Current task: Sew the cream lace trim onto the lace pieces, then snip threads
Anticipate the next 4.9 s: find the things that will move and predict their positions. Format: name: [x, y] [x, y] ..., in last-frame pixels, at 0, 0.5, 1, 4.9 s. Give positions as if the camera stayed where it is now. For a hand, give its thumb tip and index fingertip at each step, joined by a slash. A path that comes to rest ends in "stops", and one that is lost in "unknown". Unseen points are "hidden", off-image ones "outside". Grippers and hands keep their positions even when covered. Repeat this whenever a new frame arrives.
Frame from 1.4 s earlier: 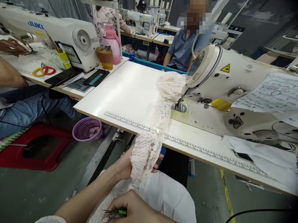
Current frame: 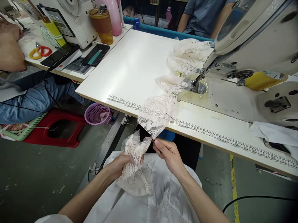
green thread snips: [153, 142] [153, 141] [134, 171] [159, 121]
bunch of cream lace pieces: [135, 164] [133, 163] [124, 162] hidden
left hand: [136, 163]/[139, 163] [133, 150]/[136, 156] [144, 136]/[148, 139] unknown
right hand: [156, 140]/[150, 148] [155, 145]/[150, 148] [141, 163]/[129, 164] [145, 130]/[146, 128]

